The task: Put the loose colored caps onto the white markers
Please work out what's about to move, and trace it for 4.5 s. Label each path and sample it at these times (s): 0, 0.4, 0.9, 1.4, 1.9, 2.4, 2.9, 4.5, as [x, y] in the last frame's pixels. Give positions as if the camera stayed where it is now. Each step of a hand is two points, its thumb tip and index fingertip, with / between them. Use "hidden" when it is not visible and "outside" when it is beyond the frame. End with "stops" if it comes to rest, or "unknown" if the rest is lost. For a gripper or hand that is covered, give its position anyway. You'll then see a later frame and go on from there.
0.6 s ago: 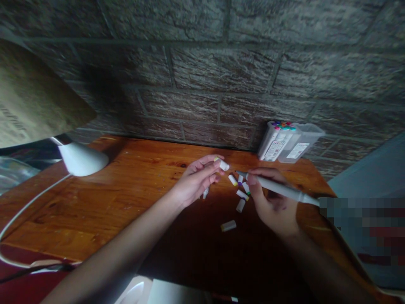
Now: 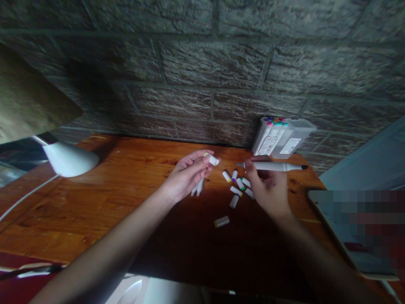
white marker with purple ends: [273, 166] [277, 154] [285, 152] [284, 154] [272, 157] [266, 161] [266, 167] hidden
white cap with yellow end: [213, 160] [216, 179] [215, 181] stops
white cap with purple end: [235, 176] [235, 176] [237, 177] [231, 161] [236, 167] [236, 165] [246, 171] [224, 159]
left hand: [214, 161]/[216, 156] [223, 184]/[220, 181] [237, 172]/[232, 175] [232, 163]/[231, 162] [238, 172]/[240, 167] [239, 171]/[241, 164] [241, 167]/[239, 157] [225, 154]/[221, 152]
right hand: [246, 164]/[246, 168] [255, 152]/[261, 168] [267, 148]/[264, 162] [276, 146]/[262, 159] [261, 151]/[252, 166] [256, 154]/[248, 168] [255, 157]/[264, 175] unknown

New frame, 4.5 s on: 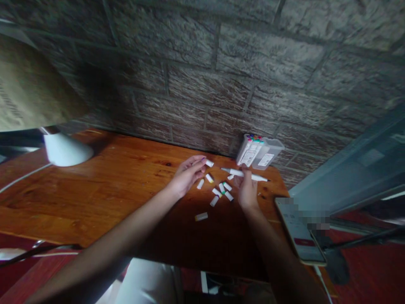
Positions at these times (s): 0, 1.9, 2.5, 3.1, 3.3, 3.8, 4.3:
white marker with purple ends: hidden [227, 183] [234, 172] [205, 144] [208, 150] [217, 162] [219, 169]
white cap with purple end: [209, 163] [202, 185] hidden hidden hidden hidden hidden
white cap with purple end: [215, 201] [215, 201] [215, 201] [215, 201] [212, 193] [242, 162] [237, 169]
left hand: [210, 160]/[208, 158] [192, 146]/[209, 158] [221, 175]/[220, 172] [205, 155]/[204, 147] [207, 160]/[210, 155] [213, 165]/[213, 165] [216, 173]/[217, 170]

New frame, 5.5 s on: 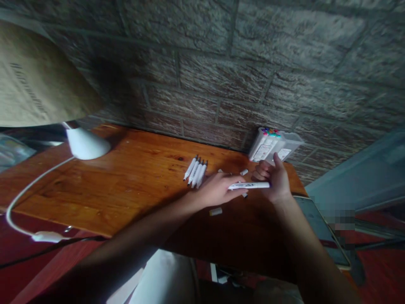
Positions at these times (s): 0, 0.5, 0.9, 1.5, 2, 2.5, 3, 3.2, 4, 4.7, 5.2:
white marker with purple ends: [248, 186] [246, 190] [234, 170] [243, 162] [246, 165] [243, 156] [237, 164] [236, 161] [242, 164] [256, 160] [292, 103]
left hand: [245, 192]/[245, 188] [244, 195]/[244, 192] [234, 176]/[232, 171] [232, 168]/[233, 163] [232, 171]/[235, 165] [232, 162]/[230, 155] [237, 170]/[236, 160] [232, 163]/[233, 154] [221, 147]/[216, 161] [217, 145]/[220, 153] [216, 143]/[220, 151]
right hand: [275, 150]/[267, 172] [256, 159]/[260, 178] [250, 159]/[246, 175] [252, 166]/[253, 159] [251, 168]/[256, 161] [259, 159]/[260, 156] [245, 165]/[246, 165] [247, 164]/[247, 165] [248, 164]/[234, 169] [264, 152]/[258, 154] [288, 106]/[308, 87]

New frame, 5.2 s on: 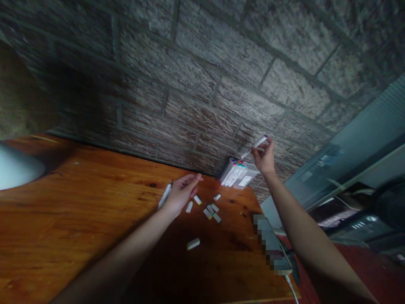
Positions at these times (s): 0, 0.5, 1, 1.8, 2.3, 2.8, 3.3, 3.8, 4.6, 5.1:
white marker with purple ends: [254, 147] [249, 155] hidden hidden hidden hidden hidden hidden hidden hidden
empty clear plastic box: [247, 177] [247, 177] [247, 177] [245, 176] [246, 184] [199, 167] [201, 167] [191, 162] [218, 180] [216, 180]
plastic box full of markers: [232, 172] [232, 172] [232, 172] [232, 172] [232, 172] [233, 173] [248, 176] [251, 181] stops
left hand: [202, 176]/[202, 181] [199, 173]/[200, 179] [198, 173]/[200, 179] [199, 173]/[200, 179] [217, 196]/[215, 181] [203, 179]/[194, 166] [203, 180]/[195, 167] [195, 174]/[184, 160] [214, 188]/[212, 172] [179, 186]/[171, 190]
right hand: [252, 149]/[262, 138] [247, 156]/[254, 142] [239, 167]/[239, 164] [245, 174]/[252, 166] [249, 179]/[253, 180] [229, 169]/[248, 160] [240, 178]/[251, 177] [224, 193]/[229, 185] [235, 191]/[229, 196] [228, 194]/[225, 194]

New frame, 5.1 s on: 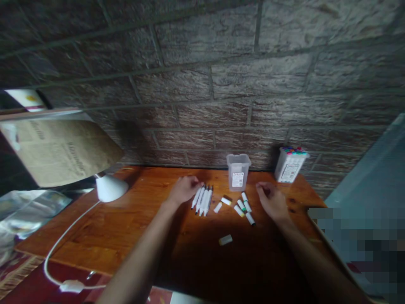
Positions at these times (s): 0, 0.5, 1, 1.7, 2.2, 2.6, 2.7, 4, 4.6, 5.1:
white marker with yellow tip: hidden hidden hidden [208, 188] [210, 180] [210, 179] [213, 180] [215, 178] [226, 187] [246, 180]
white cap with yellow end: [227, 201] [227, 201] [227, 201] [227, 201] [227, 202] [226, 202] [227, 203] [231, 194] hidden hidden
left hand: [204, 184]/[199, 189] [204, 193]/[197, 196] [208, 189]/[202, 194] [209, 186]/[206, 191] [212, 179]/[212, 179] [211, 175]/[212, 174] [214, 177]/[214, 175] [217, 178]/[216, 176] [229, 192]/[229, 187] [219, 180]/[218, 185]
right hand: [259, 185]/[257, 186] [257, 185]/[255, 186] [261, 186]/[259, 186] [253, 188]/[251, 189] [230, 208]/[226, 201] [230, 206]/[227, 201] [228, 207]/[224, 204] [236, 199]/[234, 196] [232, 203]/[231, 195] [245, 187]/[243, 192]

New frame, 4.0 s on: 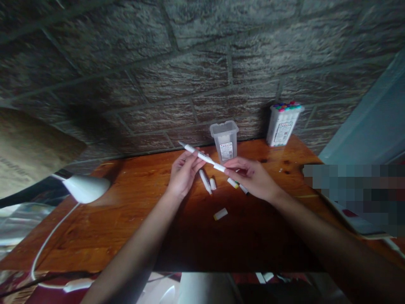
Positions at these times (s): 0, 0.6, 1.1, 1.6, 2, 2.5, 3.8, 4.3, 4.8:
white marker with yellow tip: [198, 155] [212, 161] [233, 149] [233, 153] [238, 153] [248, 149] [236, 157] [229, 160] [223, 162]
left hand: [200, 153]/[200, 152] [215, 166]/[216, 161] [202, 155]/[203, 162] [210, 162]/[209, 174] [236, 191]/[244, 189] [221, 173]/[225, 170] [214, 168]/[215, 171] [215, 168]/[216, 169] [216, 166]/[220, 162]
right hand: [225, 172]/[223, 169] [221, 178]/[219, 169] [233, 157]/[232, 164] [237, 156]/[232, 163] [240, 153]/[240, 169] [251, 143]/[246, 162] [238, 154]/[229, 163] [232, 161]/[224, 165] [226, 171]/[218, 173]

